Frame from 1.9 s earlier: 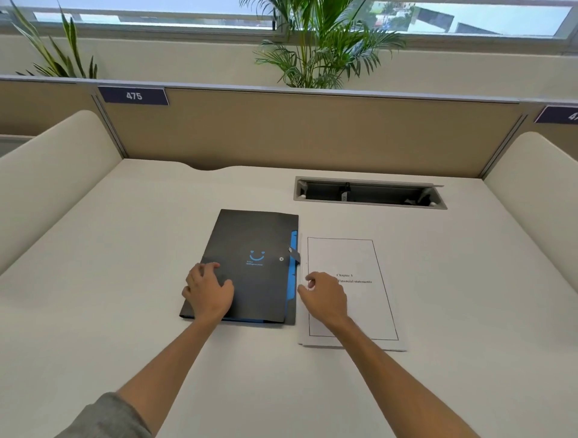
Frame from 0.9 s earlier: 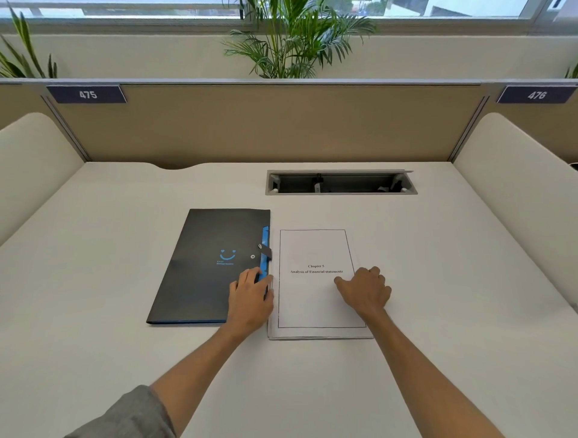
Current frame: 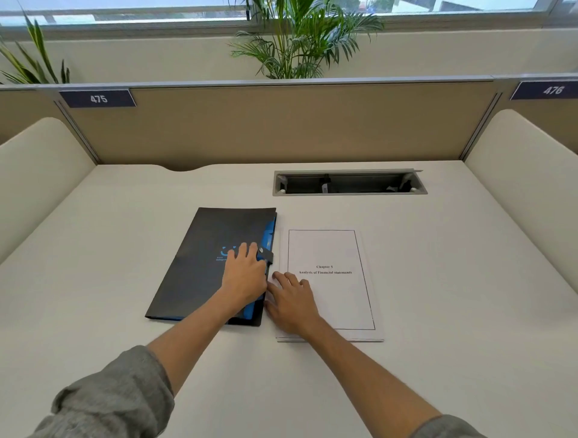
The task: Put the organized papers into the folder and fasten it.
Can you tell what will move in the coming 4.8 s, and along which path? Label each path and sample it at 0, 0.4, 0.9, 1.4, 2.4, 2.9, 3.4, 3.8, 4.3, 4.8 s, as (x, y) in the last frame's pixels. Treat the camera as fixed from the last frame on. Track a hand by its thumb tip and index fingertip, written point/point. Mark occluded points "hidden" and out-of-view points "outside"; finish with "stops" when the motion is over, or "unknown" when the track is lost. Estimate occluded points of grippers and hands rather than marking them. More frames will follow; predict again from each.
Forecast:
stack of white printed papers: (328, 280) (328, 280) (328, 280) (328, 280) (324, 281) (324, 281) (325, 262) (334, 230) (338, 235) (312, 207)
left hand: (262, 272)/(256, 268) (240, 264)/(239, 255) (252, 277)/(243, 269) (269, 274)/(258, 269) (293, 299)/(281, 287) (287, 286)/(282, 274) (292, 273)/(289, 258) (295, 251)/(301, 234) (310, 237)/(314, 228) (291, 222)/(290, 217)
right hand: (266, 299)/(267, 283) (262, 296)/(265, 284) (280, 286)/(279, 267) (351, 278)/(369, 282) (360, 286)/(367, 285) (362, 287)/(368, 286) (350, 257)/(368, 257) (359, 237)/(357, 233) (359, 239)/(363, 234) (366, 251)/(369, 250)

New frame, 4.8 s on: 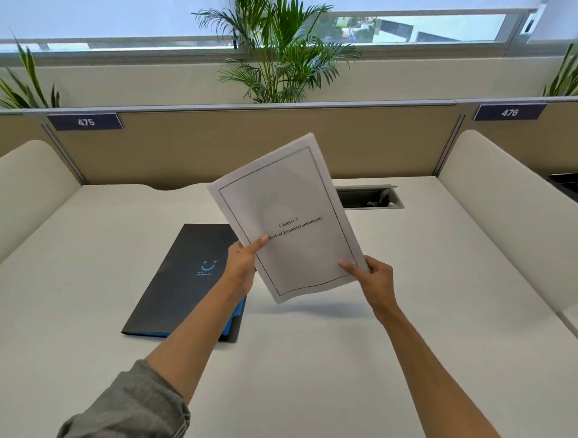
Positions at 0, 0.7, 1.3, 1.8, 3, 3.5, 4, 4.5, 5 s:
stack of white printed papers: (290, 222) (310, 229) (307, 254) (310, 255) (320, 254) (319, 236) (321, 225) (316, 247) (316, 246)
left hand: (269, 237)/(268, 232) (246, 224)/(242, 218) (264, 254)/(264, 247) (272, 263)/(268, 251) (276, 229)/(280, 233) (278, 213)/(231, 184) (289, 233)/(295, 233) (290, 260)/(291, 256) (289, 258)/(289, 251)
right hand: (340, 263)/(344, 262) (361, 257)/(359, 255) (360, 261)/(356, 260) (355, 264)/(354, 262) (346, 232)/(352, 209) (350, 219)/(348, 219) (350, 230)/(352, 222) (338, 255)/(342, 269) (337, 258)/(335, 262)

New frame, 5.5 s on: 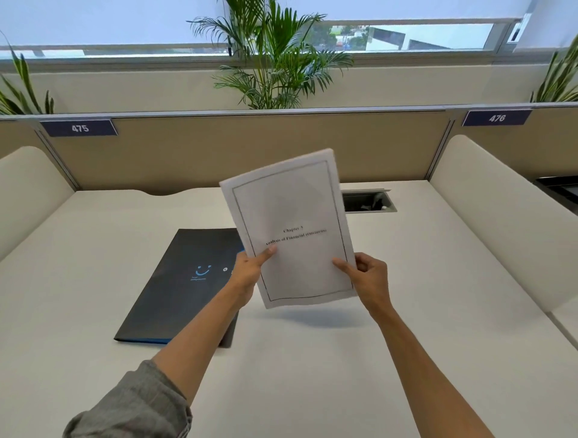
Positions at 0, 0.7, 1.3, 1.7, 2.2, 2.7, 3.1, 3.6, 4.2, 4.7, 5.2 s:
stack of white printed papers: (293, 231) (297, 228) (294, 250) (298, 257) (304, 262) (310, 254) (311, 242) (303, 248) (299, 262) (286, 277) (276, 276)
left hand: (276, 247)/(273, 242) (230, 220)/(232, 215) (257, 259)/(255, 252) (263, 275)/(257, 268) (257, 259)/(257, 258) (267, 230)/(270, 234) (262, 216)/(235, 193) (266, 233)/(273, 233) (234, 255)/(231, 255) (227, 279)/(222, 262) (213, 254)/(215, 242)
right hand: (336, 260)/(338, 257) (344, 252)/(344, 250) (342, 266)/(347, 284) (336, 282)/(336, 292) (349, 260)/(356, 256) (335, 232)/(330, 223) (341, 228)/(337, 226) (333, 243)/(329, 243) (323, 265)/(322, 263) (311, 276)/(308, 274) (301, 274)/(299, 272)

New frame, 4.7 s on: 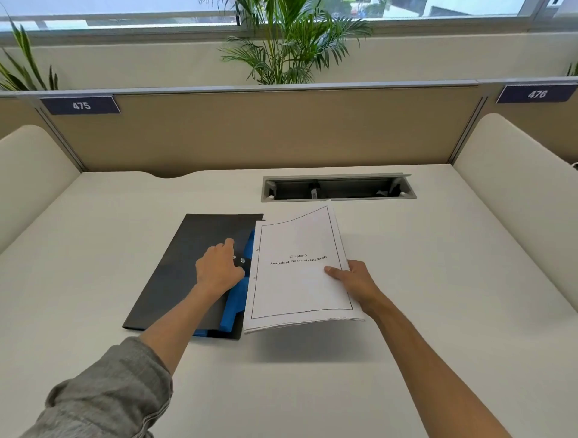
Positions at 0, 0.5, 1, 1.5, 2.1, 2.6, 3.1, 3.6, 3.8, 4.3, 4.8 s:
black and blue folder with smiley: (201, 273) (199, 267) (204, 273) (218, 279) (222, 281) (221, 279) (223, 279) (228, 280) stops
stack of white printed papers: (299, 269) (288, 267) (269, 261) (263, 264) (254, 316) (270, 253) hidden hidden hidden hidden hidden
left hand: (236, 269)/(232, 251) (223, 243)/(224, 230) (234, 254)/(239, 238) (252, 255)/(250, 244) (260, 258)/(260, 246) (270, 266)/(267, 255) (272, 270)/(268, 258) (261, 290)/(257, 265) stops
right hand: (326, 269)/(322, 266) (315, 266)/(313, 263) (294, 256)/(294, 254) (258, 267)/(258, 273) (252, 276)/(247, 280) (271, 280)/(274, 277) (281, 267)/(283, 262) (282, 265)/(282, 260) (272, 269)/(271, 264) (267, 277)/(269, 272) (263, 279)/(269, 272)

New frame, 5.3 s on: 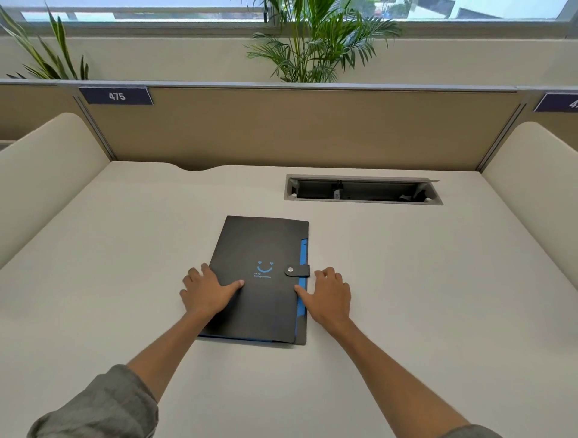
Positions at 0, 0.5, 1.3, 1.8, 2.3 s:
black and blue folder with smiley: (256, 277) (259, 276) (246, 214) (241, 201) (244, 201)
left hand: (242, 280)/(205, 270) (232, 278)/(210, 273) (201, 228)/(206, 208) (201, 211)/(201, 198) (202, 205)/(203, 196)
right hand: (299, 283)/(316, 278) (289, 285)/(309, 278) (291, 226)/(292, 208) (274, 211)/(279, 204) (265, 207)/(281, 206)

